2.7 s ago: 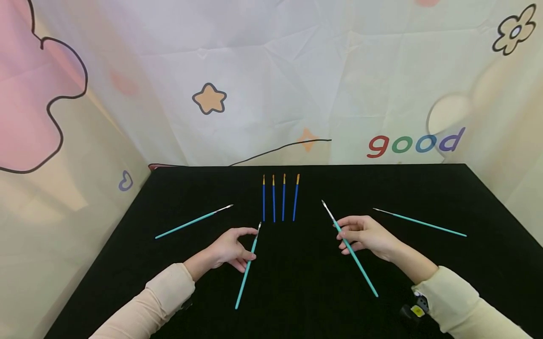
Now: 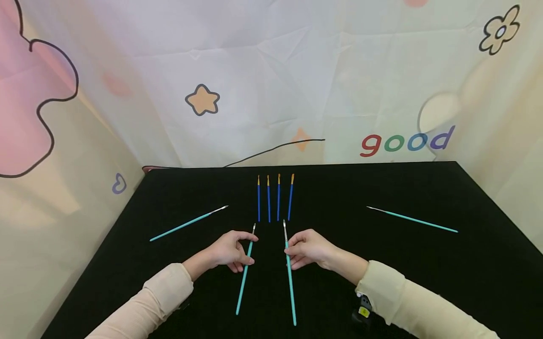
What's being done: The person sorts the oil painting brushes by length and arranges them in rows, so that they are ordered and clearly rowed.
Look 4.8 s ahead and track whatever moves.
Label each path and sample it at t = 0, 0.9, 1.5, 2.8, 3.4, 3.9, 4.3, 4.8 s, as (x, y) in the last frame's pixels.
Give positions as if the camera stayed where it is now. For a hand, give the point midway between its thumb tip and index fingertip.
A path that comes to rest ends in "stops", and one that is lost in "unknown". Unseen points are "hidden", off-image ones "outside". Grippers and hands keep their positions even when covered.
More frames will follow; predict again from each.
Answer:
teal paintbrush: (289, 272) (274, 273) (268, 272) stops
left hand: (260, 245) (260, 245) (260, 245) (260, 244) (257, 242) (247, 234) (241, 234) (233, 231)
right hand: (287, 246) (272, 249) (269, 248) (273, 249) (282, 245) (292, 239) (305, 235) (318, 232)

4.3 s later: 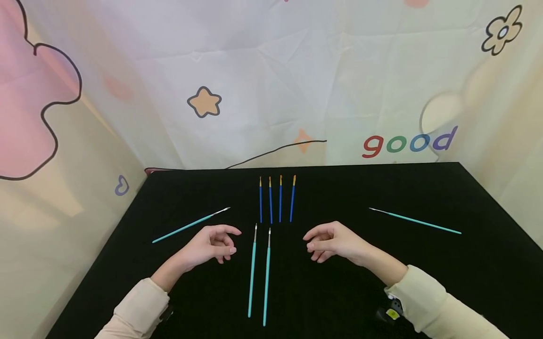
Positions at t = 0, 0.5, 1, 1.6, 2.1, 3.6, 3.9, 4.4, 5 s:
left hand: (243, 236) (235, 233) (228, 230) (218, 224) (212, 220) (198, 215) (196, 216) stops
right hand: (307, 237) (321, 234) (334, 228) (349, 222) (359, 216) (384, 207) (387, 209) (392, 211) (395, 214)

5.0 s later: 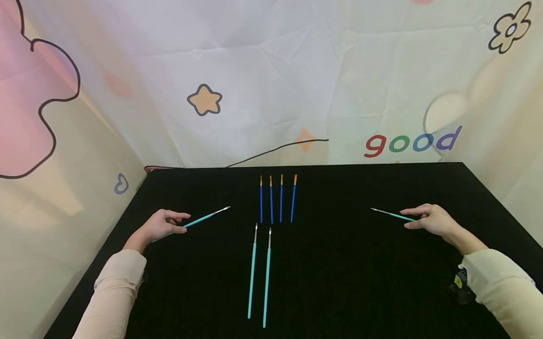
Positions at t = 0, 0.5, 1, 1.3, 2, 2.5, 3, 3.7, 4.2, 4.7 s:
teal paintbrush: (417, 221) (417, 221) (418, 222) (417, 222) (416, 221) (416, 222) (412, 218) (409, 219) (408, 226) (405, 228)
left hand: (196, 219) (198, 223) (199, 223) (200, 223) (198, 219) (197, 218) (197, 216) (202, 216) (204, 217) (208, 219)
right hand: (397, 215) (397, 215) (396, 215) (397, 215) (395, 214) (395, 216) (395, 214) (389, 207) (388, 211) (389, 212)

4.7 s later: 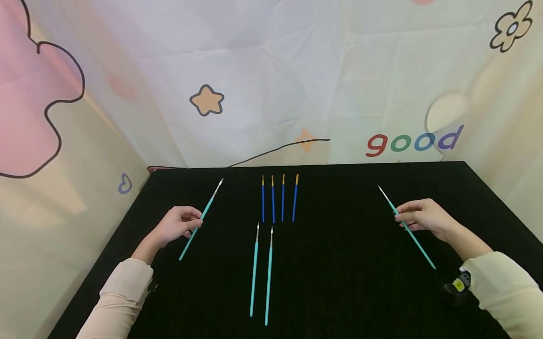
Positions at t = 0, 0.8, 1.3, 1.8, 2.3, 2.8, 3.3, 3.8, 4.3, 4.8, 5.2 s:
teal paintbrush: (201, 219) (212, 219) (216, 219) (222, 219) (231, 221) (239, 227) (249, 234) (257, 242) (263, 246) (270, 253) (273, 258)
teal paintbrush: (406, 227) (403, 231) (401, 231) (401, 231) (401, 231) (400, 230) (399, 231) (395, 228) (389, 227) (385, 227) (383, 227)
left hand: (210, 218) (220, 218) (224, 217) (230, 217) (238, 219) (246, 223) (255, 229) (263, 230) (269, 233) (275, 235) (278, 240)
right hand: (391, 211) (387, 214) (385, 213) (385, 214) (386, 213) (385, 213) (384, 213) (381, 211) (375, 210) (372, 210) (370, 210)

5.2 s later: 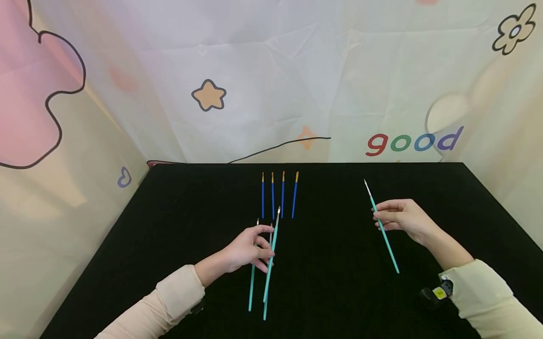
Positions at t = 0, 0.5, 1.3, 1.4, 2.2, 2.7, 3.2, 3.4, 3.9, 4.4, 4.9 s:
teal paintbrush: (272, 254) (276, 262) (279, 264) stops
teal paintbrush: (382, 226) (376, 228) (361, 236) (359, 237) (345, 243) (332, 250) (323, 252) (319, 254) (311, 258) (305, 260) (301, 261)
left hand: (277, 236) (281, 243) (284, 244) stops
right hand: (369, 209) (366, 210) (349, 217) (348, 219) (335, 225) (324, 231) (315, 233) (313, 235) (308, 239) (302, 242) (299, 244)

